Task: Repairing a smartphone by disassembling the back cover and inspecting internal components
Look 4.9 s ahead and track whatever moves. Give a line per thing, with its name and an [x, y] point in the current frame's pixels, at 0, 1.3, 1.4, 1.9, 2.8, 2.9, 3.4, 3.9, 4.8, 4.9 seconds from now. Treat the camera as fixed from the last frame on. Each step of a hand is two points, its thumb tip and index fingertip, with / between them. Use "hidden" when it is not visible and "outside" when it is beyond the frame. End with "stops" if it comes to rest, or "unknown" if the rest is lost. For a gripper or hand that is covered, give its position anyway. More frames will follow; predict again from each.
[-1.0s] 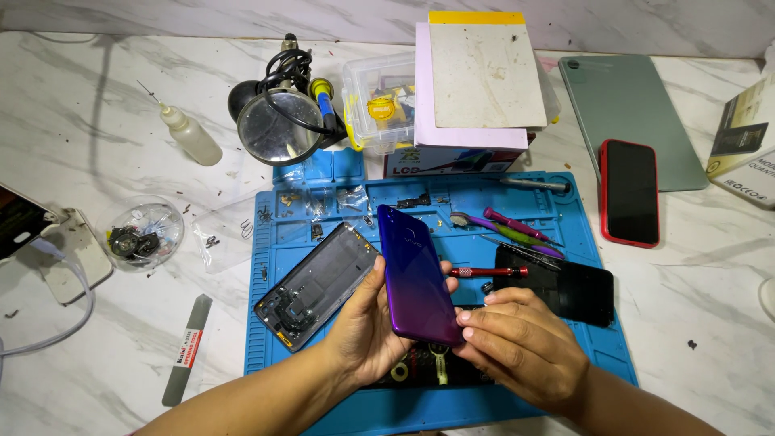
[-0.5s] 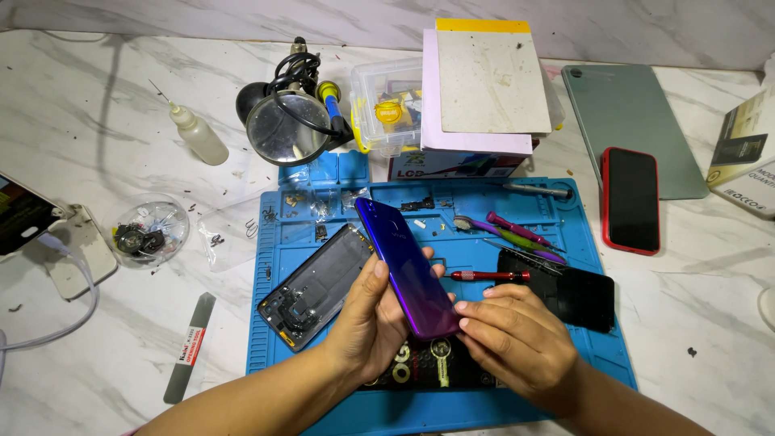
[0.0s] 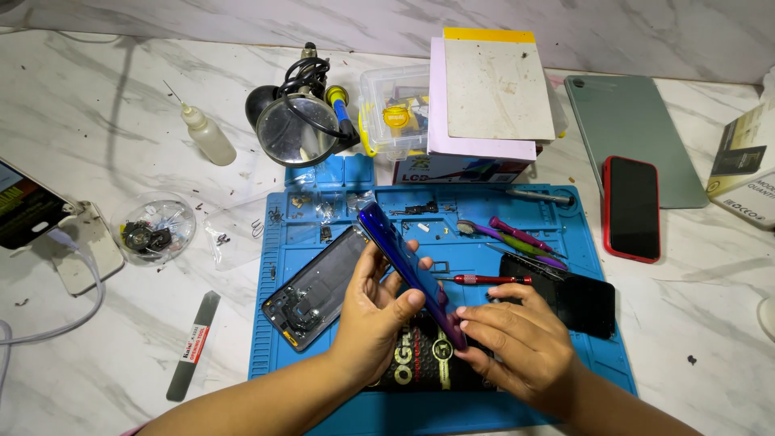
blue-purple smartphone: [412, 275] [423, 281] [427, 274] [445, 257] [440, 343] [438, 340] [437, 341] [435, 341] [428, 345] [426, 347]
black screen panel with OG label: hidden hidden [423, 277] [445, 257] [440, 342] [438, 339] [437, 340] [434, 340] [429, 343] [426, 344]
left hand: [420, 295]/[395, 234] [433, 304]/[387, 241] [430, 292]/[390, 233] [402, 272]/[401, 245] [405, 287]/[412, 273] [407, 308]/[412, 289] [397, 323]/[393, 302] [372, 325]/[381, 307] [368, 327]/[375, 311] [365, 326]/[375, 310]
right hand: [459, 354]/[462, 330] [456, 341]/[456, 308] [470, 329]/[466, 300] [497, 276]/[480, 255] [480, 329]/[460, 307] [481, 336]/[462, 303] [484, 378]/[450, 312] [477, 376]/[446, 312] [451, 380]/[426, 314] [449, 379]/[424, 314]

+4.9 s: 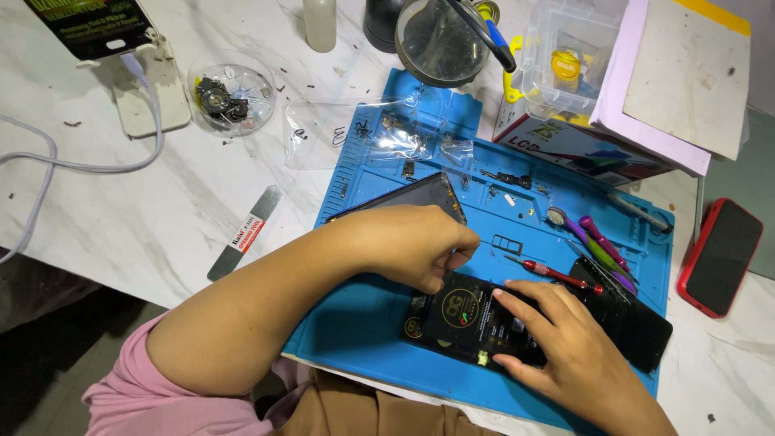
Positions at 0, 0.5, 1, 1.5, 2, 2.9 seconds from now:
blue-purple smartphone: [488, 323] [485, 327] [472, 316] [474, 320] [471, 318] [488, 323]
black screen panel with OG label: [489, 321] [492, 322] [508, 326] [520, 334] [516, 332] [523, 328]
left hand: [431, 280]/[447, 269] [441, 291]/[450, 273] [500, 202]/[454, 219] [469, 288]/[473, 245] [501, 259]/[484, 251] [487, 319]/[474, 316]
right hand: [494, 360]/[497, 291] [493, 360]/[496, 291] [506, 368]/[520, 288] [517, 373]/[528, 284] stops

